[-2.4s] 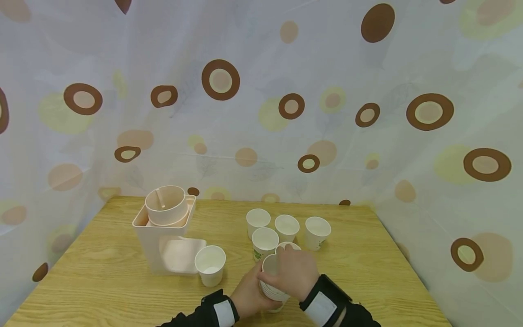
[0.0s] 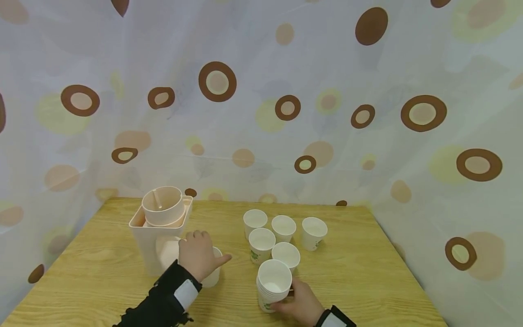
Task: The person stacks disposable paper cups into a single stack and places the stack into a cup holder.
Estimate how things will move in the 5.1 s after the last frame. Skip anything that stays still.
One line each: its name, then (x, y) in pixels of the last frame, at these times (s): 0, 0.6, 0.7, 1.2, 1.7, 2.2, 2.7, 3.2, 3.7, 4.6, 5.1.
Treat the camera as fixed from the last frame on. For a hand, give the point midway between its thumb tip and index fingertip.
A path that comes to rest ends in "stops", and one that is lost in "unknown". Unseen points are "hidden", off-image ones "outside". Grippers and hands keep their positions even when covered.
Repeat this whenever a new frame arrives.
white paper cup: (212, 269) (213, 269) (213, 269) (214, 267) (231, 254) (259, 246) (273, 255) (277, 263) (277, 268) (277, 275) (276, 276)
left hand: (227, 247) (223, 254) (224, 255) (225, 255) (242, 243) (267, 239) (280, 246) (285, 254) (284, 263) (282, 268) (282, 270)

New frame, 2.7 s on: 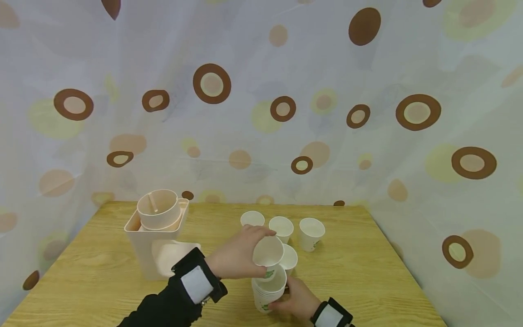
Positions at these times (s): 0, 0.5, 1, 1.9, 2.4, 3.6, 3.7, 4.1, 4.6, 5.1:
white paper cup: (268, 257) (273, 265) (273, 270) (273, 277) stops
white paper cup: (258, 242) (258, 242) (258, 242) (258, 242) (258, 242) (258, 242) (258, 242) (258, 242) (261, 248) (251, 258)
left hand: (277, 248) (282, 256) (281, 264) (279, 270) (279, 272) (280, 275) (280, 275) (265, 243) (259, 254) (254, 259)

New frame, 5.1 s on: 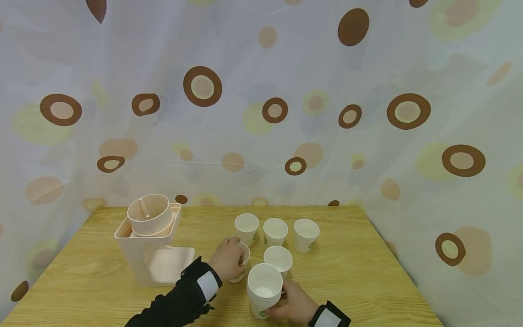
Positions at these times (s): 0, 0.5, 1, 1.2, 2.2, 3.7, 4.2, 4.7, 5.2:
stack of white paper cups: (263, 298) (263, 298) (263, 297) (262, 297) (262, 300) (262, 307) (265, 309) (265, 309) (270, 302)
white paper cup: (239, 263) (238, 262) (242, 246) (247, 243) (269, 263) (270, 284) (273, 286) stops
left hand: (248, 262) (248, 250) (251, 235) (256, 232) (279, 253) (279, 277) (283, 281) (284, 281) (279, 247)

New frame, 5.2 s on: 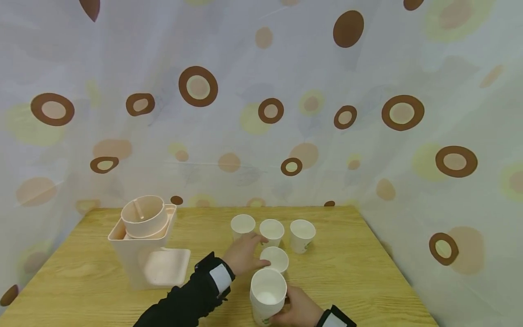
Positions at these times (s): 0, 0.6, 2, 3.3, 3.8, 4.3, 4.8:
stack of white paper cups: (266, 303) (268, 304) (261, 289) (259, 293) stops
white paper cup: (268, 290) (269, 290) (263, 274) hidden hidden hidden hidden
white paper cup: (275, 261) (276, 260) (240, 234) (263, 261) (263, 265) stops
left hand: (275, 248) (280, 255) (251, 225) (270, 255) (271, 259) stops
right hand: (273, 299) (274, 298) (267, 283) (264, 276) stops

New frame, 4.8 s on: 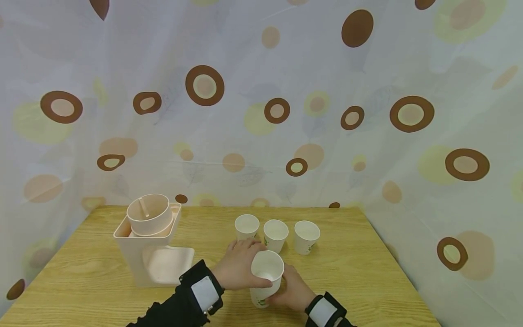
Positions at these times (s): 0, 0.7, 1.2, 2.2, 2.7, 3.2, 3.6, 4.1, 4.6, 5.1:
stack of white paper cups: (263, 294) (263, 294) (263, 294) (263, 286) (264, 286) (263, 283) (261, 277) stops
white paper cup: (267, 269) (266, 270) (265, 271) (265, 270) (265, 271) (265, 267) (263, 261) (262, 258) hidden hidden
white paper cup: (247, 227) (247, 227) (247, 227) (249, 228) (249, 230) (240, 228) (244, 222) (251, 227) (258, 236) (263, 245)
left hand: (275, 262) (274, 264) (274, 266) (254, 221) (253, 220) (244, 214) (246, 210) (253, 214) (260, 221) (266, 231)

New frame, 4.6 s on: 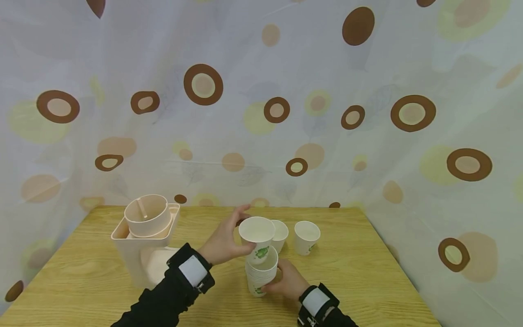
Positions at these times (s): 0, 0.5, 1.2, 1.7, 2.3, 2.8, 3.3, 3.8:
white paper cup: (257, 238) (263, 247) (262, 257) (255, 256) (256, 256) (256, 256) (256, 256) hidden
white paper cup: (306, 237) (306, 237) (306, 237) (306, 237) (304, 236) (315, 234) (281, 222) (258, 241)
left hand: (260, 222) (266, 232) (263, 257) (260, 258) stops

